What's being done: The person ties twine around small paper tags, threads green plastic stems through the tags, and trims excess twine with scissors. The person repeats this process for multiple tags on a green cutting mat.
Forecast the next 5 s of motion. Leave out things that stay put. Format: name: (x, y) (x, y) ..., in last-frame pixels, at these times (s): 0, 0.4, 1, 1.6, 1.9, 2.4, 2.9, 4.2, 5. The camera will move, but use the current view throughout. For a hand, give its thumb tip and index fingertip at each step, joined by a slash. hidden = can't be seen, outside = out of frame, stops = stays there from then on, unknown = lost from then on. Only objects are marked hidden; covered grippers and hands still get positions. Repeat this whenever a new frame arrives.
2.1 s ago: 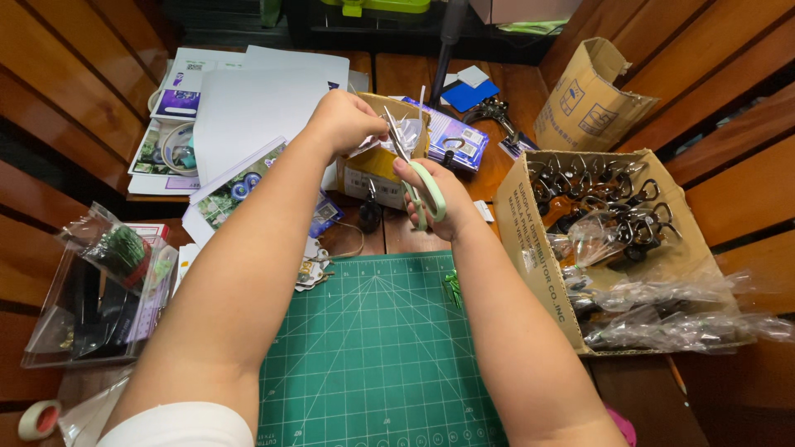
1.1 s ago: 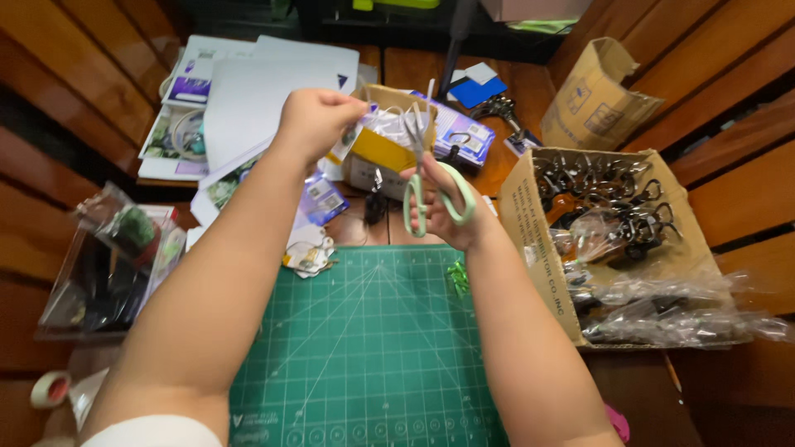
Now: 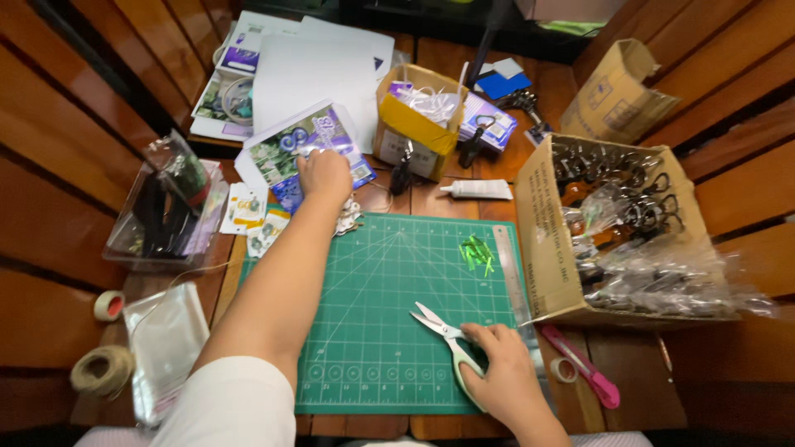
long strand of jute twine: (205, 268) (205, 268) (278, 321) (303, 324) (309, 323) (334, 311) (297, 317) (297, 316) (289, 313)
small white and yellow paper tag: hidden hidden hidden hidden (270, 222) (346, 217) (393, 243) hidden (384, 280)
small paper tag tied with twine: (343, 182) (332, 203) stops
left hand: (337, 167)/(343, 171) (350, 142)/(350, 143) (422, 331)/(421, 332) (274, 234)/(286, 207) (274, 236)/(276, 210) (350, 225)/(339, 213) (397, 246)/(393, 236) (409, 264)/(424, 251) (416, 266)/(417, 269)
right hand: (463, 366)/(463, 329) (464, 367)/(463, 329) (435, 347)/(438, 317) (455, 300)/(453, 294) (453, 307)/(462, 308) (432, 262)/(438, 258) (418, 248)/(421, 255) (415, 263)/(426, 261) (415, 244)/(412, 244)

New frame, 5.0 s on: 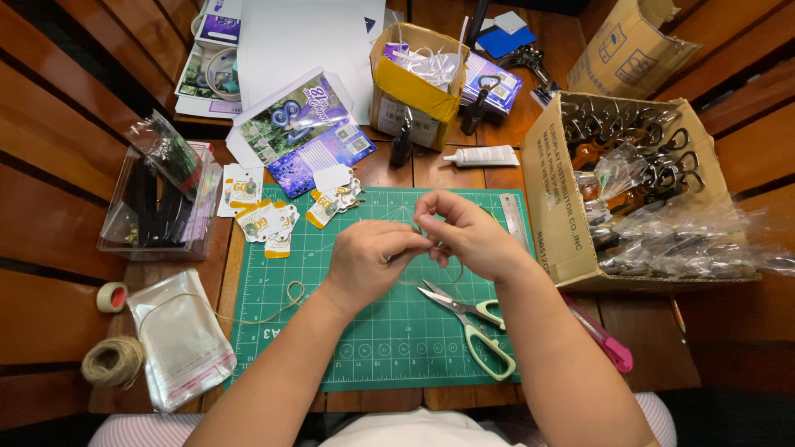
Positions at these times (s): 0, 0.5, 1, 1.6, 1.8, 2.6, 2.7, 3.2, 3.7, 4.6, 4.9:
scissors with pale green handles: (466, 319) (466, 319) (466, 319) (466, 319) (466, 319) (472, 320) (472, 320) (471, 313) (438, 264) (438, 258) (459, 287)
long strand of jute twine: (296, 296) (278, 302) (386, 271) (395, 256) (268, 298) (260, 285) (261, 284) (257, 283) (258, 269) (263, 261) (229, 273)
small white and yellow paper tag: (391, 258) (375, 261) (392, 254) (411, 245) (417, 242) hidden hidden hidden hidden hidden (383, 206)
left hand: (424, 242)/(426, 245) (416, 253)/(411, 253) (387, 226)/(385, 240) (404, 244)/(402, 223) (415, 230)/(418, 216) (403, 211)/(399, 217) (402, 205)/(401, 211) (406, 202)/(403, 208) (409, 203)/(409, 208) (415, 208)/(417, 210) (399, 186)/(400, 183)
right hand: (422, 218)/(418, 219) (445, 203)/(443, 202) (442, 234)/(438, 228) (429, 228)/(430, 220) (422, 227)/(424, 219) (496, 371)/(490, 331) (494, 359)/(494, 322) (479, 345)/(467, 292) (424, 261)/(416, 259) (424, 254)/(420, 256) (447, 306)/(462, 275)

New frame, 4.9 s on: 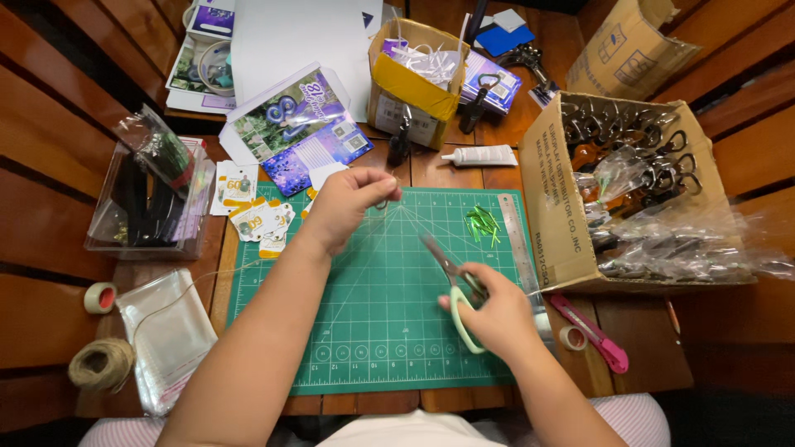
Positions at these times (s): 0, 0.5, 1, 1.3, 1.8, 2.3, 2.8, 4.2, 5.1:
small white and yellow paper tag: (380, 204) (411, 227) (404, 228) (388, 231) (409, 220) (415, 237) (406, 244) (415, 222) (408, 208)
left hand: (396, 184)/(397, 181) (427, 196)/(429, 195) (420, 199)/(419, 194) (416, 195)/(416, 189) (417, 214)/(420, 201) (421, 236)/(421, 221) (427, 242)/(426, 232) (418, 187)/(414, 187) (417, 205)/(414, 207)
right hand: (444, 306)/(459, 274) (450, 230)/(451, 208) (425, 198)/(424, 190) (419, 195)/(421, 184) (414, 196)/(413, 193) (425, 204)/(426, 205) (460, 203)/(458, 200) (421, 192)/(423, 190) (417, 204)/(419, 197)

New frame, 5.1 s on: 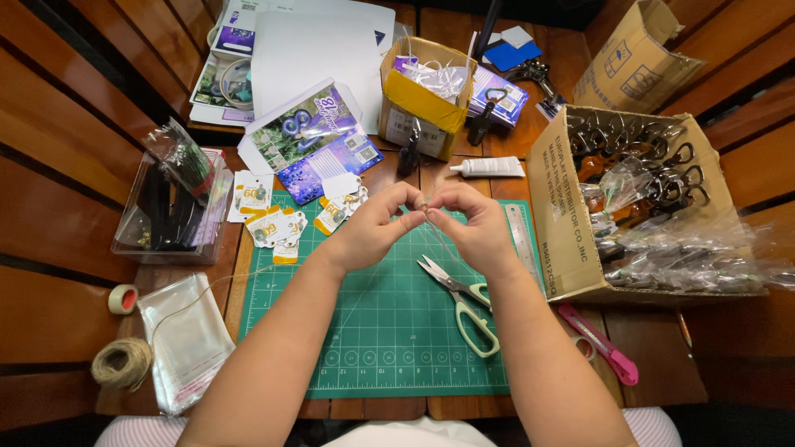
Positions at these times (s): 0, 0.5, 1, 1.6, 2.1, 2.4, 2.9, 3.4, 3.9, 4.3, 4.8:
small white and yellow paper tag: (416, 216) (410, 234) (404, 252) (401, 249) (409, 237) (406, 243) (406, 237) (410, 248) (403, 243) (398, 238) (403, 252)
left hand: (425, 214)/(422, 215) (421, 213)/(419, 206) (421, 218)/(418, 206) (421, 217)/(416, 205) (426, 223)/(419, 191) (423, 221)/(416, 194) (414, 196)/(426, 188) (412, 198)/(423, 195) (419, 206)/(425, 213) (413, 208)/(426, 212) (417, 214)/(417, 218)
right hand: (426, 212)/(427, 206) (429, 212)/(431, 217) (423, 214)/(420, 203) (418, 210)/(419, 206) (422, 200)/(420, 204) (432, 195)/(431, 198) (418, 199)/(419, 203) (424, 196)/(425, 199) (422, 198)/(425, 204) (427, 194)/(426, 198) (432, 191)/(434, 194)

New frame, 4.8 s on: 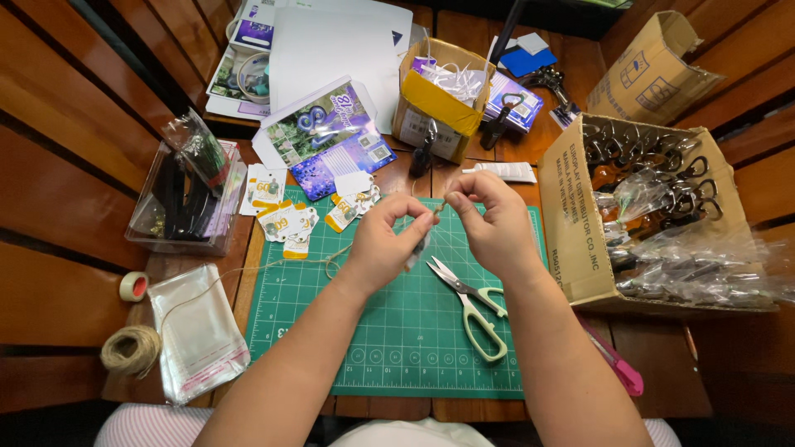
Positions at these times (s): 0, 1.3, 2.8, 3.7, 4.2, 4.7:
small white and yellow paper tag: (416, 252) (435, 244) (419, 238) (422, 251) stops
left hand: (432, 215)/(432, 219) (435, 221)/(441, 226) (426, 207)/(446, 210) (436, 226)/(442, 240) (435, 225)/(444, 230) (444, 236)/(437, 229)
right hand: (449, 193)/(450, 196) (454, 191)/(442, 191) (439, 200)/(435, 199) (440, 209)/(437, 213) (454, 193)/(446, 195) (450, 189)/(447, 188)

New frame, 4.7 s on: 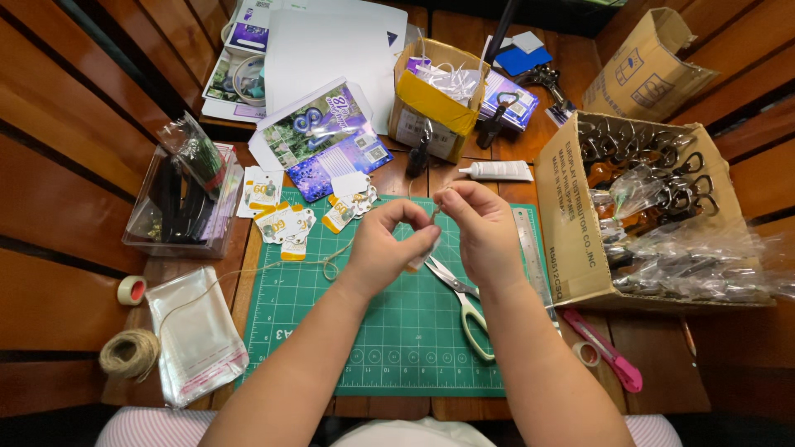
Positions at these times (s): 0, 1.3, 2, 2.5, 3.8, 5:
small white and yellow paper tag: (417, 258) (404, 235) hidden hidden (426, 247) (422, 253)
left hand: (440, 238)/(433, 230) (433, 219)/(428, 223) (423, 209)/(421, 204) (426, 216)/(416, 220) (428, 215)/(430, 225) (429, 234)/(424, 247)
right hand: (445, 191)/(443, 190) (442, 192)/(438, 196) (430, 194)/(424, 192) (432, 200)/(427, 202) (438, 193)/(428, 191) (435, 196)/(433, 206)

